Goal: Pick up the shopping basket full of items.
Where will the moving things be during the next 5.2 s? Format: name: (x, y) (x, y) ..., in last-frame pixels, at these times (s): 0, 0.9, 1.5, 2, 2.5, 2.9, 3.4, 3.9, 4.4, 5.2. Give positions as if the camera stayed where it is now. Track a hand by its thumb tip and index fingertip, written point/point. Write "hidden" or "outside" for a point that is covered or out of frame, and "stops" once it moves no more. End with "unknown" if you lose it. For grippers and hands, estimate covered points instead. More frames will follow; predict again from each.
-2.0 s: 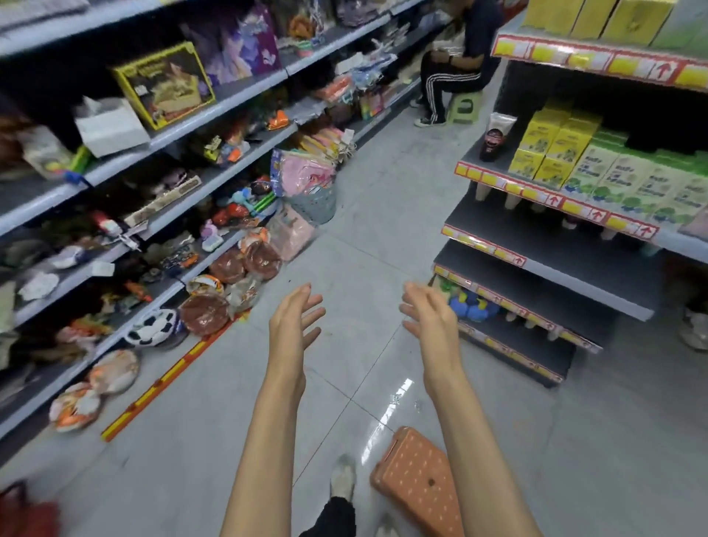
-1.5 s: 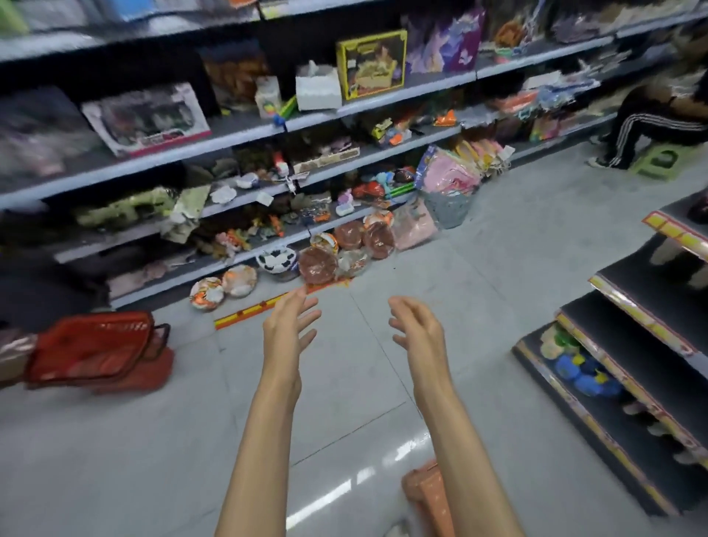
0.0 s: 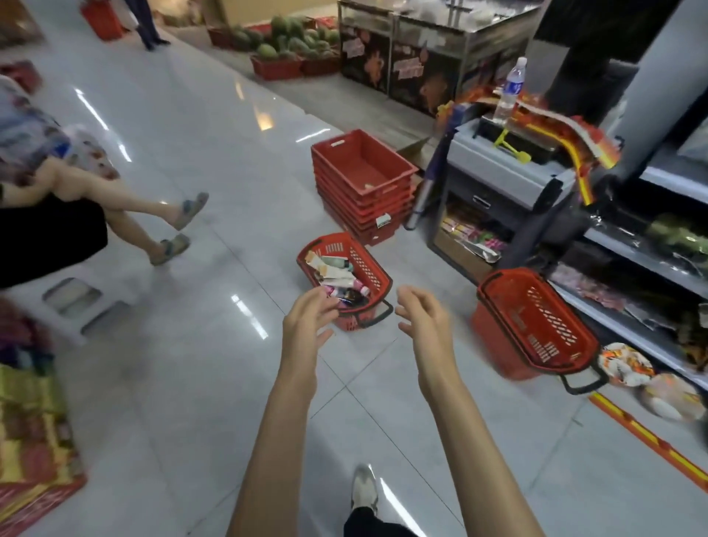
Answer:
red shopping basket full of toiletries: (345, 281) (345, 281) (345, 281) (345, 281) (341, 278) (340, 282) (345, 297) (360, 308) (405, 372) outside
white tube with orange tag: hidden (335, 272) (335, 272) (335, 272) (334, 270) (333, 273) (341, 286) (370, 292) (425, 344) outside
white tube with orange tag: hidden hidden hidden hidden (320, 248) (320, 251) (328, 259) (360, 252) (420, 290) outside
white tube with green tag: hidden (338, 280) (338, 280) (338, 280) (339, 278) (339, 282) (345, 296) (368, 307) (410, 365) outside
left hand: (322, 292)/(329, 288) (261, 154)/(269, 158) (313, 158)/(315, 167) (331, 226)/(329, 230) (326, 244)/(324, 238) (329, 242)/(323, 242) (338, 249)/(333, 250) (390, 247)/(382, 247) (489, 296)/(481, 294) outside
right hand: (401, 286)/(397, 288) (311, 149)/(315, 155) (348, 178)/(354, 187) (364, 262)/(370, 269) (367, 292)/(381, 296) (372, 303)/(377, 305) (386, 315)/(389, 325) (381, 363)/(377, 380) (392, 489)/(371, 513) outside

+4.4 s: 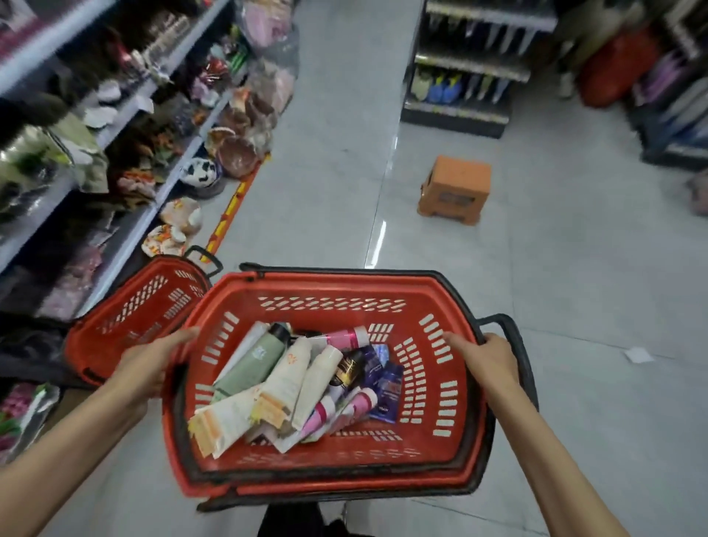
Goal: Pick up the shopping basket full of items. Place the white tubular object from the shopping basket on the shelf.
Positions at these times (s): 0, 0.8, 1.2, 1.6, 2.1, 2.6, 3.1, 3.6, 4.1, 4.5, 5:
red shopping basket full of toiletries: (329, 384) (484, 177) (519, 107) (525, 56) (537, 17) (513, 22) (489, 59) (471, 101) (466, 112) (467, 110) (469, 105)
white tube with orange tag: (282, 382) (442, 172) (482, 103) (492, 52) (509, 15) (490, 21) (470, 58) (455, 100) (452, 110) stops
white tube with orange tag: (227, 421) (401, 173) (446, 103) (461, 53) (481, 20) (467, 27) (451, 65) (439, 107) (435, 116) (435, 115) (438, 111)
white tube with green tag: (315, 384) (460, 189) (497, 120) (505, 67) (520, 28) (501, 32) (479, 66) (463, 106) (460, 117) stops
left hand: (205, 326)/(191, 345) (405, 98)/(394, 102) (449, 36)/(442, 43) outside/(455, 3) outside outside (445, 26)/(442, 36) (440, 70)/(433, 84) (436, 80)/(430, 94) (441, 84)/(434, 84) (447, 89)/(444, 89)
right hand: (446, 327)/(464, 338) (588, 172)/(597, 194) (616, 92)/(625, 110) (610, 34)/(618, 47) outside/(611, 9) outside/(579, 8) (535, 39)/(539, 56) (510, 86)/(513, 96) (505, 103)/(511, 107) (502, 99)/(514, 104) (494, 97)/(500, 94)

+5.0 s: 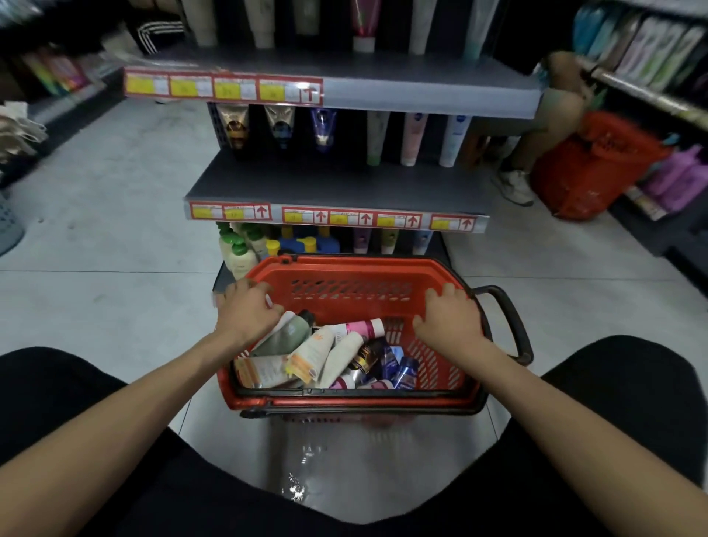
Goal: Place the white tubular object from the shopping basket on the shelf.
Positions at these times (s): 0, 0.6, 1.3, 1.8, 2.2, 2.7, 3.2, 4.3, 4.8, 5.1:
white tube with orange tag: (311, 354) (309, 361) (313, 348) (320, 327) (328, 281) (336, 250) (332, 226) outside outside outside
white tube with orange tag: (263, 371) (278, 368) stops
left hand: (276, 307)/(272, 300) (282, 290)/(287, 285) (313, 363)/(289, 352) (311, 321)/(307, 322) (320, 255)/(323, 264) (317, 233)/(330, 242) (324, 254)/(324, 233) (195, 8)/outside (193, 8)/outside (200, 17)/(179, 3)
right hand: (419, 315)/(434, 301) (367, 313)/(373, 296) (351, 320)/(353, 308) (366, 321)/(368, 309) (339, 323)/(346, 293) (330, 289)/(341, 261) (338, 264)/(346, 229) (195, 21)/outside (178, 15)/(189, 5) (185, 26)/(205, 23)

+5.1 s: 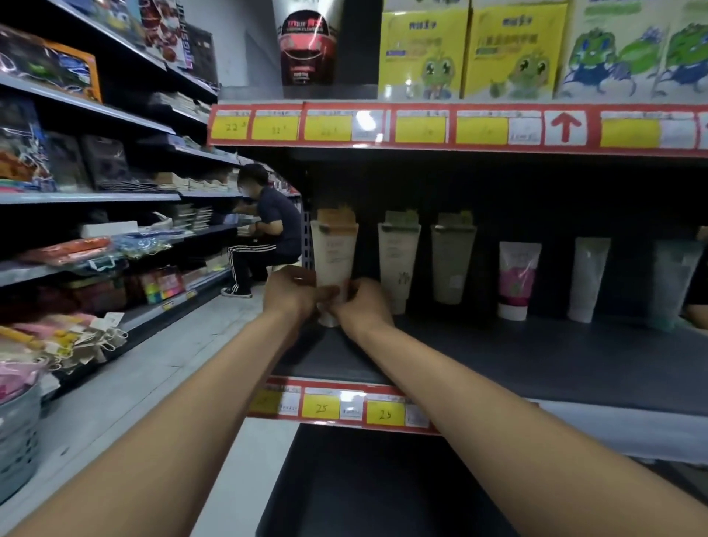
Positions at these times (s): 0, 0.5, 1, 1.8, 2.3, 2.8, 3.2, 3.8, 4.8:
left hand: (338, 292)/(321, 280) (332, 294)/(314, 276) (533, 389)/(497, 361) outside outside outside outside outside outside
right hand: (320, 299)/(338, 292) (347, 316)/(368, 289) (557, 448)/(539, 367) outside outside outside outside outside outside

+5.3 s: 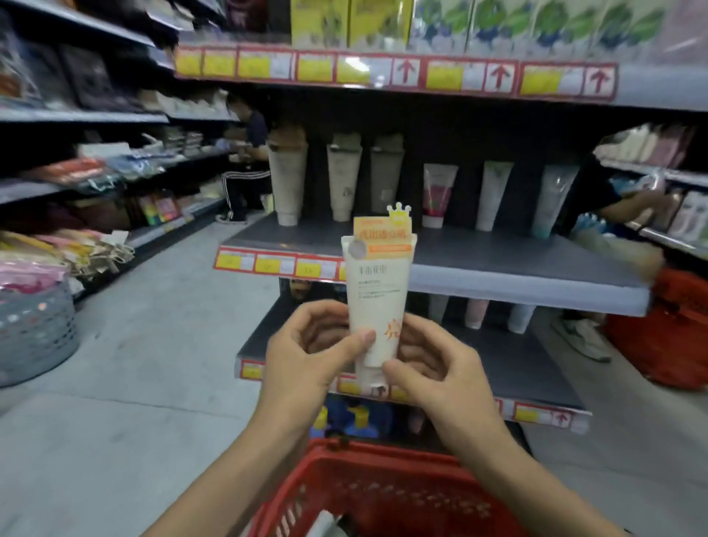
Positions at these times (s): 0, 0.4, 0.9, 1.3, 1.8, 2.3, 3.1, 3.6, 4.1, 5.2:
white tube with orange tag: (377, 299) (313, 174) (286, 182) (284, 186) (279, 189) stops
white tube with green tag: outside outside outside outside outside outside outside outside (427, 532) (454, 471)
left hand: (372, 337)/(352, 315) (298, 200)/(289, 185) (275, 196)/(276, 186) (274, 202)/(265, 185) (332, 246)/(339, 232) (417, 415)/(424, 402) outside outside (422, 516)/outside (443, 501)/(433, 476)
right hand: (387, 361)/(389, 316) (309, 227)/(322, 195) (274, 212)/(295, 195) (276, 220)/(299, 208) (359, 264)/(371, 247) (464, 461)/(471, 434) outside outside outside/(450, 522) outside/(425, 488)

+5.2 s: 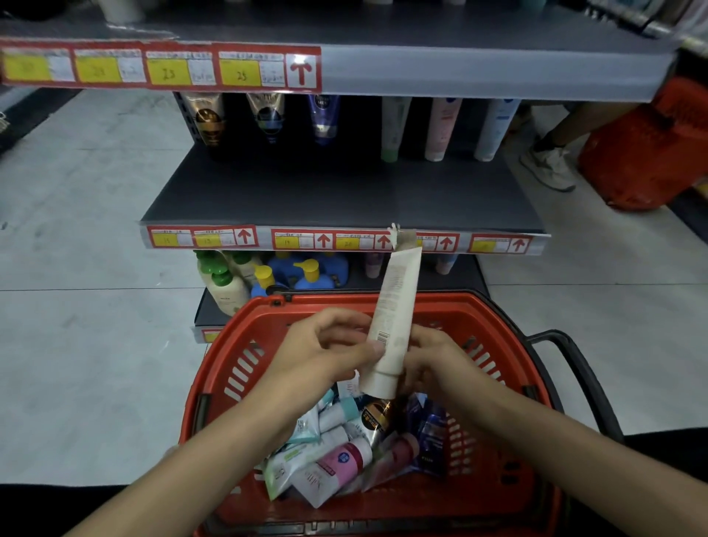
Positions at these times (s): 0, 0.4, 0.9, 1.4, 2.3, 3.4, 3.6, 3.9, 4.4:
white tube with green tag: (393, 316) (364, 293) (368, 287) (358, 231) outside outside outside stops
left hand: (382, 345)/(373, 323) (371, 327)/(361, 299) (356, 337)/(378, 309) (360, 287)/(350, 243) outside outside outside outside (347, 192)/(344, 171)
right hand: (404, 376)/(368, 333) (369, 345)/(372, 312) (346, 356)/(387, 319) (364, 306)/(374, 253) outside outside outside outside (432, 226)/(435, 185)

